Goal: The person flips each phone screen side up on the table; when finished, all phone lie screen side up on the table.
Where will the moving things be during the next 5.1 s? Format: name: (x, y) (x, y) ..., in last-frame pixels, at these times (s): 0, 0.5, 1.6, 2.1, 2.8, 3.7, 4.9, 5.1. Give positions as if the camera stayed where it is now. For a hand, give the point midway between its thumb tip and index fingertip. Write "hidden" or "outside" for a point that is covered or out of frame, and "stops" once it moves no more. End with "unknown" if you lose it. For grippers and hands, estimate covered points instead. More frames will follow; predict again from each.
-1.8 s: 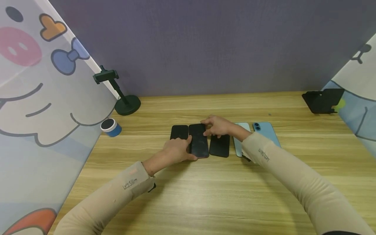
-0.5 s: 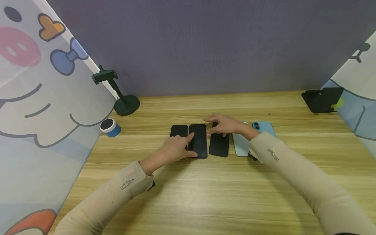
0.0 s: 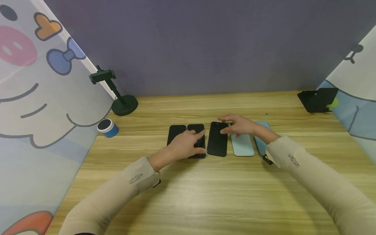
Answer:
left hand: (206, 143) (213, 146) (214, 148) (214, 148) (214, 149) (214, 149) (219, 146) (224, 145)

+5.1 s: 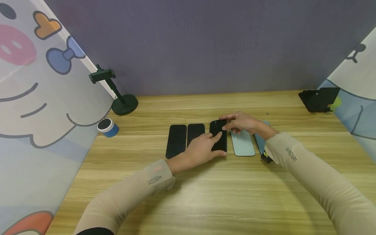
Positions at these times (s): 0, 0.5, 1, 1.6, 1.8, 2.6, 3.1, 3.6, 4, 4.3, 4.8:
black phone: (219, 137) (218, 137) (218, 136) (217, 133) (217, 132) (213, 130) (212, 126) (214, 125) (218, 128) (219, 132) (220, 136)
left hand: (225, 145) (228, 147) (225, 144) (221, 142) (220, 141) (207, 132) (204, 127) (208, 127) (212, 133) (214, 137) (216, 141)
right hand: (221, 123) (221, 123) (221, 121) (221, 117) (221, 117) (223, 115) (226, 117) (225, 115) (225, 116) (225, 120) (225, 124)

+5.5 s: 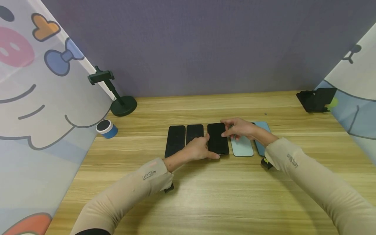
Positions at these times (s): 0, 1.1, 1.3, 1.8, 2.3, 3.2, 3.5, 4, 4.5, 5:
left hand: (214, 146) (215, 147) (216, 145) (217, 149) (216, 149) (214, 150) (215, 150) (217, 147) (236, 146) (237, 148)
right hand: (222, 128) (220, 128) (221, 130) (222, 128) (221, 128) (221, 129) (221, 129) (225, 125) (245, 124) (245, 126)

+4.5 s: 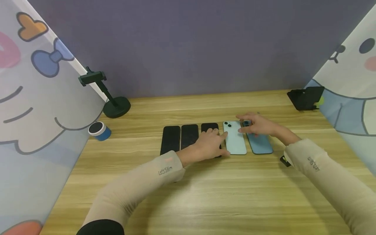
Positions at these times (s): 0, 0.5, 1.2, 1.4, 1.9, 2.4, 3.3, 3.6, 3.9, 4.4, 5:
left hand: (231, 145) (232, 147) (232, 146) (232, 146) (232, 146) (231, 146) (231, 147) (231, 147) (230, 146) (231, 146) (243, 146)

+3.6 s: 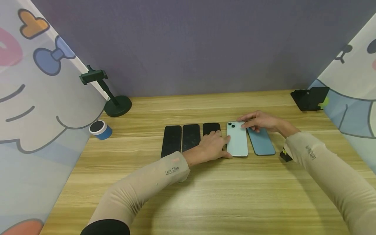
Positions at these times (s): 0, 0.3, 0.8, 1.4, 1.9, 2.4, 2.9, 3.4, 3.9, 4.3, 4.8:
pale mint phone: (237, 139) (236, 137) (236, 136) (235, 137) (235, 137) (234, 136) (235, 134) (233, 130) (230, 125) (232, 123) (234, 127)
left hand: (233, 148) (233, 147) (233, 146) (245, 147) (247, 146) (245, 146) (240, 141) (230, 131) (224, 125) (227, 127) (229, 132)
right hand: (241, 124) (239, 124) (240, 123) (240, 123) (239, 123) (239, 123) (242, 116) stops

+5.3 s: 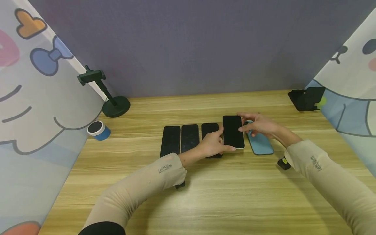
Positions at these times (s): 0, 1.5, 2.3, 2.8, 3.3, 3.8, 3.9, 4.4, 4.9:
left hand: (230, 137) (231, 144) (233, 143) (229, 145) (230, 144) (227, 150) (227, 150) (231, 146) (231, 145)

